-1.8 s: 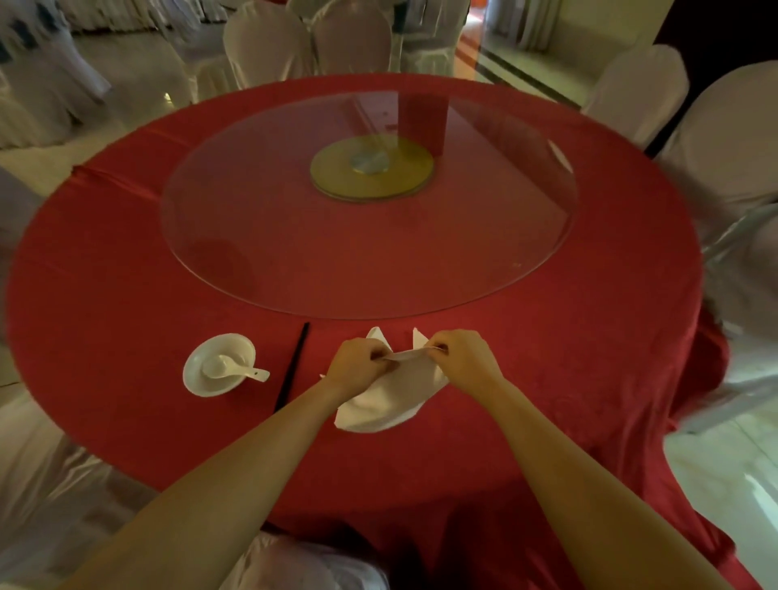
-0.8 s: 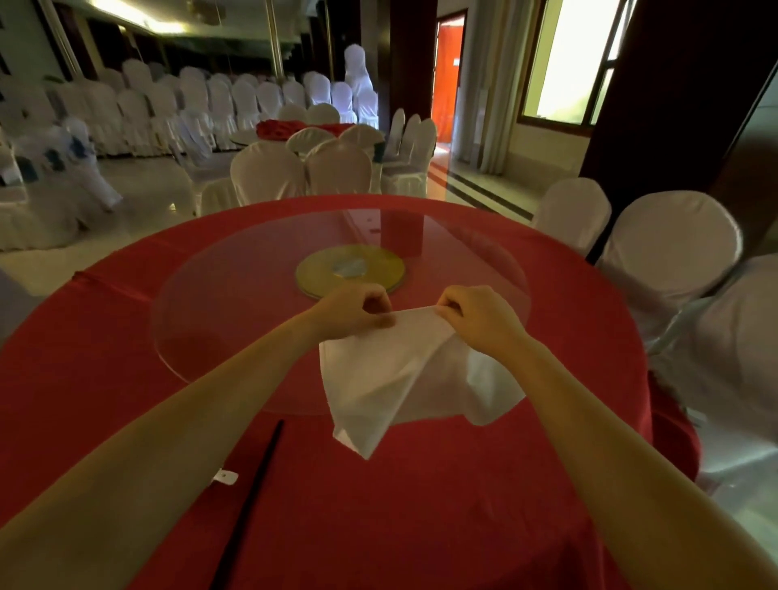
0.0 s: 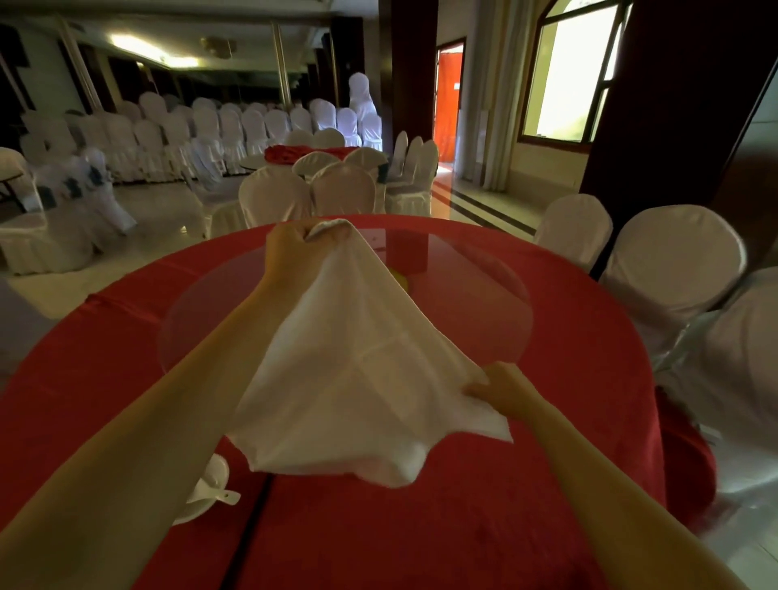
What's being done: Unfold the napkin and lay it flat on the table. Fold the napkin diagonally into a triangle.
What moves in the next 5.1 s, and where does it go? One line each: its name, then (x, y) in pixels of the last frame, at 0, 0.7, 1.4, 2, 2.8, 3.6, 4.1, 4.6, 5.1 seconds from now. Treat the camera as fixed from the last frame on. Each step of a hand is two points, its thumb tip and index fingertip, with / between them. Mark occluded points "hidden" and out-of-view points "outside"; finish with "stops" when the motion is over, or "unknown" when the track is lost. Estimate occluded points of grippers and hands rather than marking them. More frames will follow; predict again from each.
white cloth napkin: (359, 371) (372, 403) (373, 423) (381, 445) (372, 432) (404, 426) (383, 418) (358, 421) (351, 420)
left hand: (346, 224)/(341, 244) (234, 261)/(244, 259) (300, 333)/(304, 342) (356, 379)/(360, 365) (432, 450)/(428, 435) (459, 402)/(472, 391) (437, 455)/(448, 430) (337, 383)/(343, 382) (304, 355)/(308, 360)
right hand: (466, 388)/(484, 400) (452, 272)/(452, 282) (472, 321)/(467, 327) (444, 349)/(447, 349) (430, 523)/(448, 477) (534, 505)/(533, 498) (460, 412)/(450, 405) (356, 346)/(354, 348) (312, 347)/(309, 346)

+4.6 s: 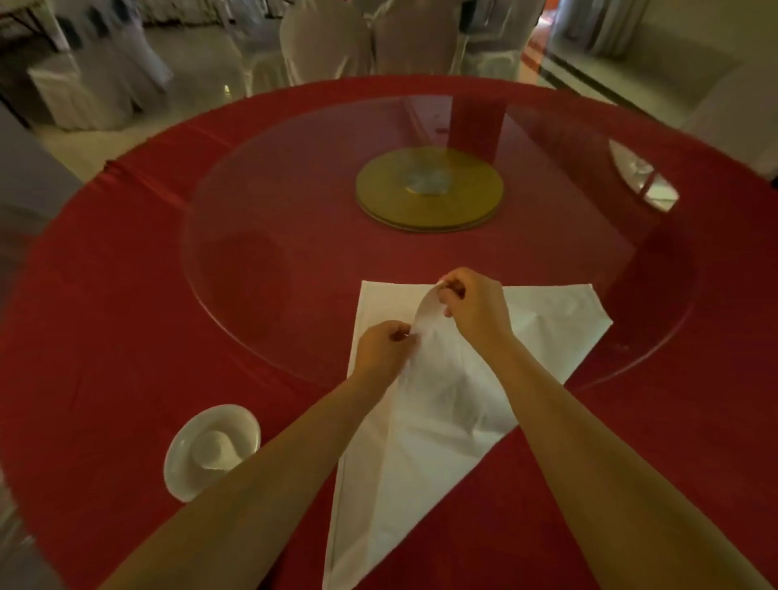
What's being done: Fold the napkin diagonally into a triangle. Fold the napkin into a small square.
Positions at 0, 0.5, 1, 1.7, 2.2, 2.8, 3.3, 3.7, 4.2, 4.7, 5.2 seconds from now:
white cloth napkin: (438, 395) (419, 376) (424, 380) (435, 374) (430, 382) (431, 375) (434, 382) (532, 352) (658, 545) (504, 464) (521, 467)
left hand: (412, 338)/(419, 335) (363, 280)/(367, 287) (383, 297)/(388, 283) (417, 324)/(407, 295) (427, 332)/(425, 303) (397, 403)/(409, 377) (380, 389)/(374, 386) (404, 286)/(402, 280) (454, 426)/(458, 419) (400, 389)/(398, 383) (495, 467)/(498, 420)
right hand: (446, 288)/(441, 288) (375, 271)/(370, 268) (447, 310)/(444, 294) (537, 301)/(555, 284) (456, 457)/(453, 457) (483, 406)/(486, 404) (505, 372)/(505, 372) (648, 278)/(640, 279) (753, 381)/(757, 392) (552, 361)/(542, 364) (574, 379)/(569, 362)

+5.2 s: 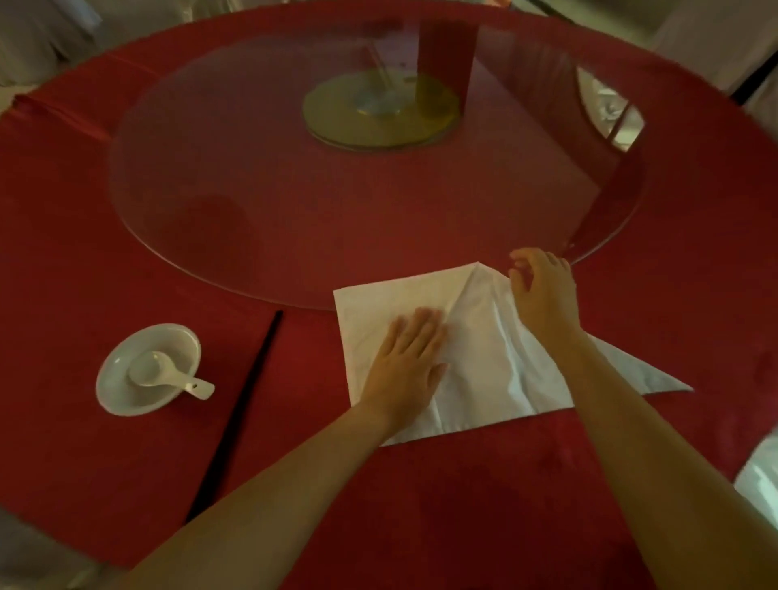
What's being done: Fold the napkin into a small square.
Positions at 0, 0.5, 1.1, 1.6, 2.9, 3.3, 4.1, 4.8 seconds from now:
white cloth napkin: (468, 359) (469, 338) (473, 340) (456, 356) (428, 361) (429, 365) (434, 434) (425, 434)
left hand: (442, 360)/(445, 318) (502, 397)/(514, 355) (509, 406)/(524, 366) (412, 332)/(422, 327) (366, 420)/(379, 409) (387, 432)/(375, 425) (390, 453)/(393, 428) (411, 445)/(402, 401)
right hand: (518, 271)/(514, 257) (624, 364)/(633, 354) (645, 356)/(652, 359) (449, 409)/(451, 410) (368, 455)/(368, 451) (502, 423)/(511, 408) (546, 442)/(544, 424) (429, 437)/(430, 385)

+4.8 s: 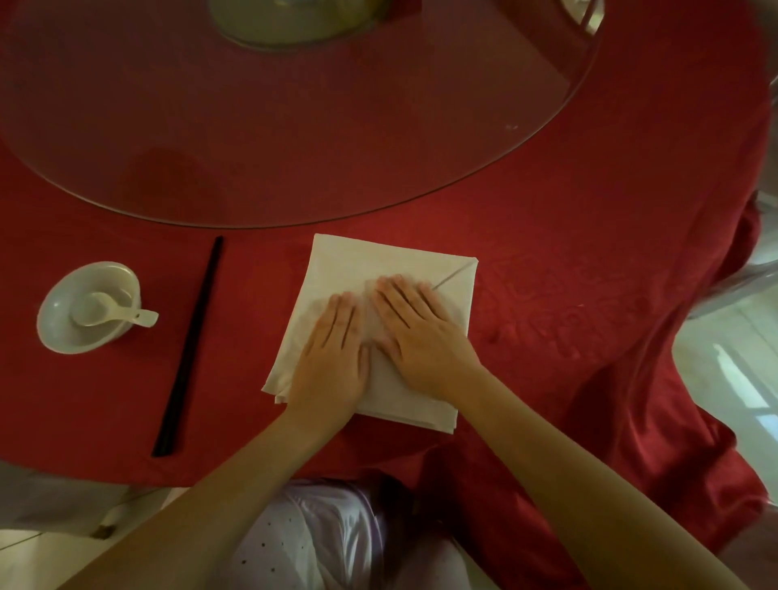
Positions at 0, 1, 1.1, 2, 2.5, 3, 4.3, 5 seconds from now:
left hand: (364, 342)/(353, 306) (339, 373)/(353, 331) (339, 377)/(350, 333) (342, 372)/(340, 333) (336, 381)/(342, 338) (338, 372)/(338, 338) (368, 360)/(352, 315) (299, 387)/(290, 346)
right hand: (379, 332)/(377, 286) (468, 258)/(471, 259) (466, 258)/(471, 258) (481, 259)/(473, 257) (474, 268)/(468, 258) (470, 265)/(463, 260) (441, 284)/(453, 243) (467, 269)/(475, 267)

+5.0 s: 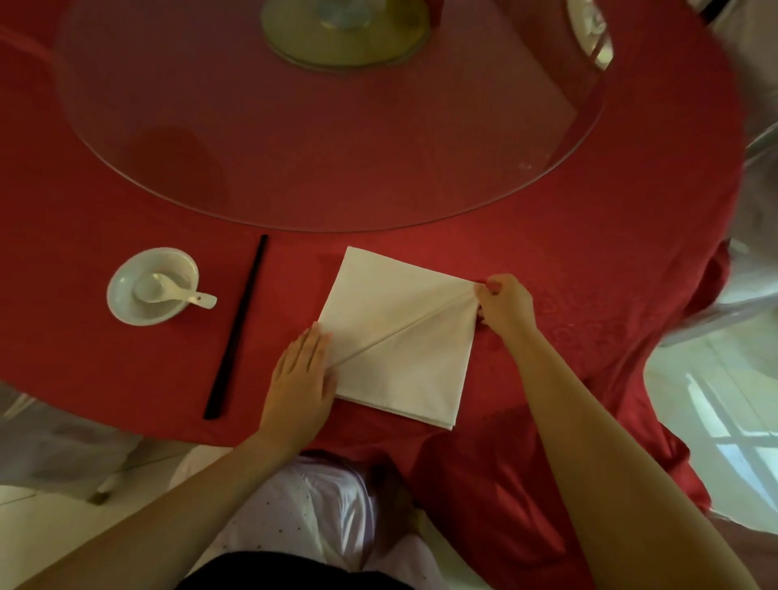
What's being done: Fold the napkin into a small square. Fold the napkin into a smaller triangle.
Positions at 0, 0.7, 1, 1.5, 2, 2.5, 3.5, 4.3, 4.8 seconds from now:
white cloth napkin: (396, 337) (396, 335) (387, 336) (380, 345) (387, 256) (409, 331) (410, 322) (414, 314) (411, 322)
left hand: (333, 371)/(324, 336) (319, 380)/(323, 365) (332, 393)/(324, 372) (409, 268)/(378, 218) (381, 158)/(405, 170) (383, 256)/(392, 258) (335, 303)/(337, 303) (400, 339)/(401, 323) (410, 388)/(404, 374)
right hand: (479, 285)/(485, 283) (487, 278)/(482, 273) (462, 274)/(446, 264) (388, 218)/(382, 219) (425, 203)/(400, 176) (456, 306)/(455, 303) (487, 299)/(485, 311) (489, 293)/(477, 295) (456, 354)/(446, 352)

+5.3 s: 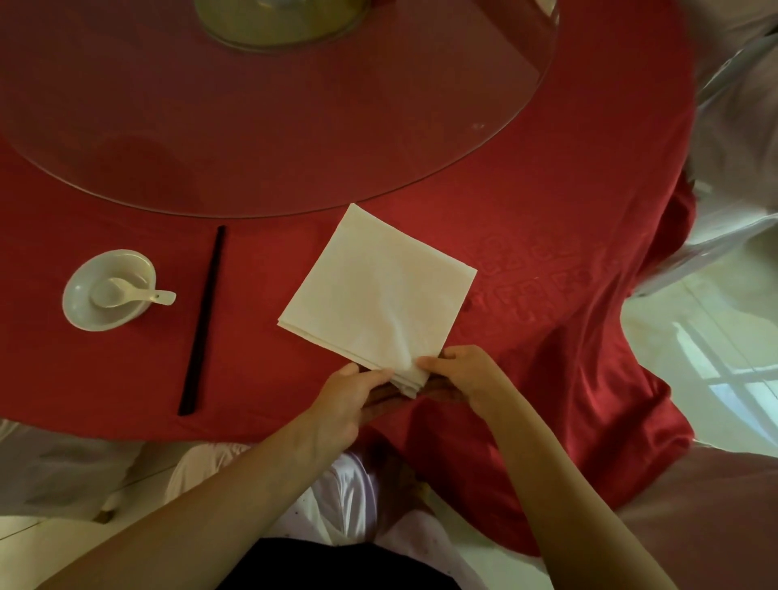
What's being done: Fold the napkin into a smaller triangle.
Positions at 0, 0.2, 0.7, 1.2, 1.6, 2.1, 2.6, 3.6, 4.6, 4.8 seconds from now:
white cloth napkin: (379, 298) (380, 302) (381, 303) (385, 302) (380, 300) (377, 301) (383, 307) (382, 316) (393, 334) (393, 334)
left hand: (394, 372)/(395, 361) (394, 389)/(397, 378) (395, 388)/(391, 382) (372, 313)/(376, 293) (404, 395)/(428, 360) (402, 392)/(410, 384) (313, 309)/(303, 287) (276, 318)/(277, 320) (285, 322)/(287, 326) (282, 322)/(287, 324)
right hand: (414, 364)/(417, 369) (417, 364)/(423, 385) (407, 382)/(408, 403) (408, 396)/(422, 427) (477, 298)/(474, 289) (471, 280)/(473, 277) (466, 276)/(467, 275) (481, 289)/(479, 289) stops

